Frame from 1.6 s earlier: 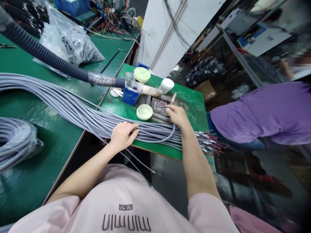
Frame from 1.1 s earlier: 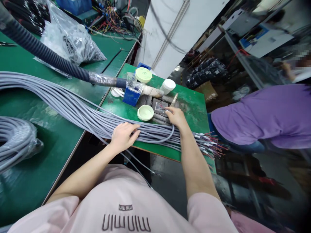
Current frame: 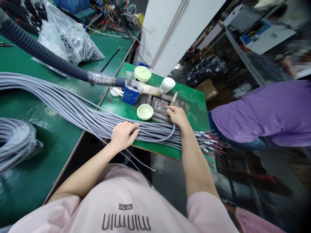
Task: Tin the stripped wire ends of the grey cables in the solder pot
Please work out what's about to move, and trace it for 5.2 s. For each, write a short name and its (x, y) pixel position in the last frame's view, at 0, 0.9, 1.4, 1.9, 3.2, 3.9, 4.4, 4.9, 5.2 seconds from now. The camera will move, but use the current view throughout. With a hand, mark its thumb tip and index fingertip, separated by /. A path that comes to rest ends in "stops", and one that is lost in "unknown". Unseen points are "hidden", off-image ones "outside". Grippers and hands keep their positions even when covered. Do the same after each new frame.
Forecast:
grey cable with stripped wire ends: (171, 136) (153, 182) (150, 178) (151, 179) (152, 186) (155, 192) (163, 171) (158, 136) (157, 135)
left hand: (139, 129)/(139, 126) (167, 146)/(163, 145) (161, 147)/(159, 148) (164, 151)/(163, 155) (158, 142)/(156, 145) (152, 129)/(147, 133) (137, 125)/(136, 125) (121, 119)/(122, 118) (122, 119)/(123, 119)
right hand: (167, 111)/(165, 108) (167, 152)/(163, 142) (158, 157)/(159, 141) (158, 155)/(159, 140) (160, 154)/(152, 149) (159, 151)/(158, 145) (172, 128)/(167, 123) (154, 105)/(150, 105) (148, 105)/(145, 105)

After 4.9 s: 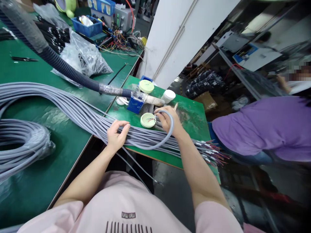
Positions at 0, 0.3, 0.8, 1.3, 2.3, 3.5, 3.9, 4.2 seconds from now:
grey cable with stripped wire ends: (161, 143) (160, 142) (163, 140) (154, 123) (168, 185) (157, 195) (156, 195) (155, 197)
left hand: (128, 125)/(128, 124) (129, 126)/(130, 125) (128, 125)/(130, 125) (129, 125)/(128, 124) (147, 136)/(148, 135) (161, 148)/(153, 151) (161, 149)/(154, 152) (165, 159)/(159, 143)
right hand: (157, 114)/(153, 114) (152, 114)/(149, 114) (160, 111)/(157, 110) (173, 106)/(172, 107) (173, 152)/(170, 147) (159, 169)/(159, 164) (159, 169)/(160, 164) (161, 177)/(160, 174)

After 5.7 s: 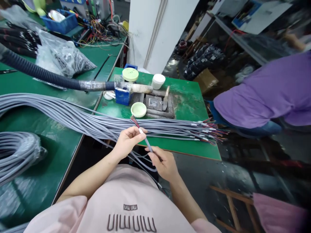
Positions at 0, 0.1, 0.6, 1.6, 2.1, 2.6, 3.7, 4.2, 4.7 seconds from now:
grey cable with stripped wire ends: (152, 153) (150, 154) (151, 153) (148, 153) (157, 164) (162, 159) (157, 144) (165, 138) (166, 140)
left hand: (146, 135)/(145, 133) (145, 137)/(145, 136) (139, 132)/(136, 132) (139, 135)/(136, 135) (149, 140)/(146, 140) (151, 137)/(148, 137) (135, 132)/(139, 128) stops
right hand: (150, 152)/(144, 151) (149, 153)/(144, 152) (147, 149)/(142, 149) (145, 153)/(140, 152) (148, 144)/(146, 136) (158, 137)/(155, 142) (137, 106)/(136, 107) (157, 100)/(158, 103) (157, 102)/(159, 104)

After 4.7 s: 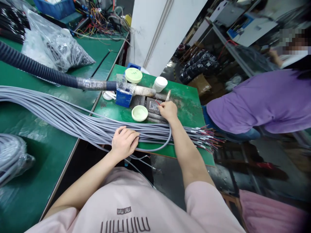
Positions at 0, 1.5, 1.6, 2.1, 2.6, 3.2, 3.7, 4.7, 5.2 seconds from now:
grey cable with stripped wire ends: (164, 145) (161, 175) (162, 175) (157, 178) (154, 177) (153, 181) (153, 179) (159, 139) (158, 139)
left hand: (137, 137)/(140, 135) (144, 135)/(143, 134) (143, 136)/(142, 135) (152, 144)/(154, 139) (156, 153)/(156, 149) (153, 153)/(153, 151) (143, 139)/(142, 139) (121, 126)/(122, 125) (121, 126)/(122, 125)
right hand: (159, 106)/(159, 107) (147, 138)/(146, 140) (149, 142)/(145, 134) (151, 146)/(149, 134) (155, 139)/(153, 145) (153, 142)/(151, 142) (154, 141)/(149, 139) (145, 103)/(143, 105) (145, 102)/(142, 104)

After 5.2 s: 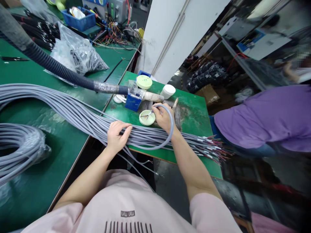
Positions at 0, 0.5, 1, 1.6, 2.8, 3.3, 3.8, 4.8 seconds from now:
grey cable with stripped wire ends: (165, 143) (170, 131) (167, 129) (177, 179) (153, 181) (153, 183) (148, 175) (148, 175)
grey cable with stripped wire ends: hidden hidden hidden hidden hidden hidden (184, 152) (162, 184)
left hand: (130, 127)/(132, 127) (131, 127)/(132, 127) (132, 127)/(133, 127) (136, 133)/(139, 133) (157, 151)/(160, 155) (161, 155)/(162, 163) (158, 153)/(159, 147) (163, 151)/(159, 148)
right hand: (154, 107)/(151, 108) (175, 102)/(172, 104) (170, 103)/(168, 104) (173, 142)/(171, 136) (158, 174)/(147, 172) (162, 175)/(153, 173) (173, 187)/(167, 181) (161, 165)/(154, 160)

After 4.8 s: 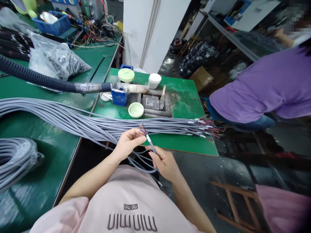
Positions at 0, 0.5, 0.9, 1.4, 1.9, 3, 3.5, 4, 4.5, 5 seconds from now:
grey cable with stripped wire ends: (155, 170) (151, 169) (149, 161) (146, 151) (155, 144) (162, 135) (162, 132) (163, 132) (163, 132) (160, 145)
left hand: (147, 138)/(145, 136) (136, 133)/(137, 133) (147, 137)/(145, 137) (144, 132)/(142, 133) (139, 131)/(139, 130) (136, 130)/(136, 130) stops
right hand: (151, 152)/(145, 149) (147, 155)/(140, 151) (148, 145)/(147, 132) (150, 134)/(144, 130) (144, 113)/(142, 115) (147, 101)/(148, 103) (154, 101)/(155, 102) (155, 101)/(155, 102) (155, 101)/(155, 103) (150, 111)/(154, 117)

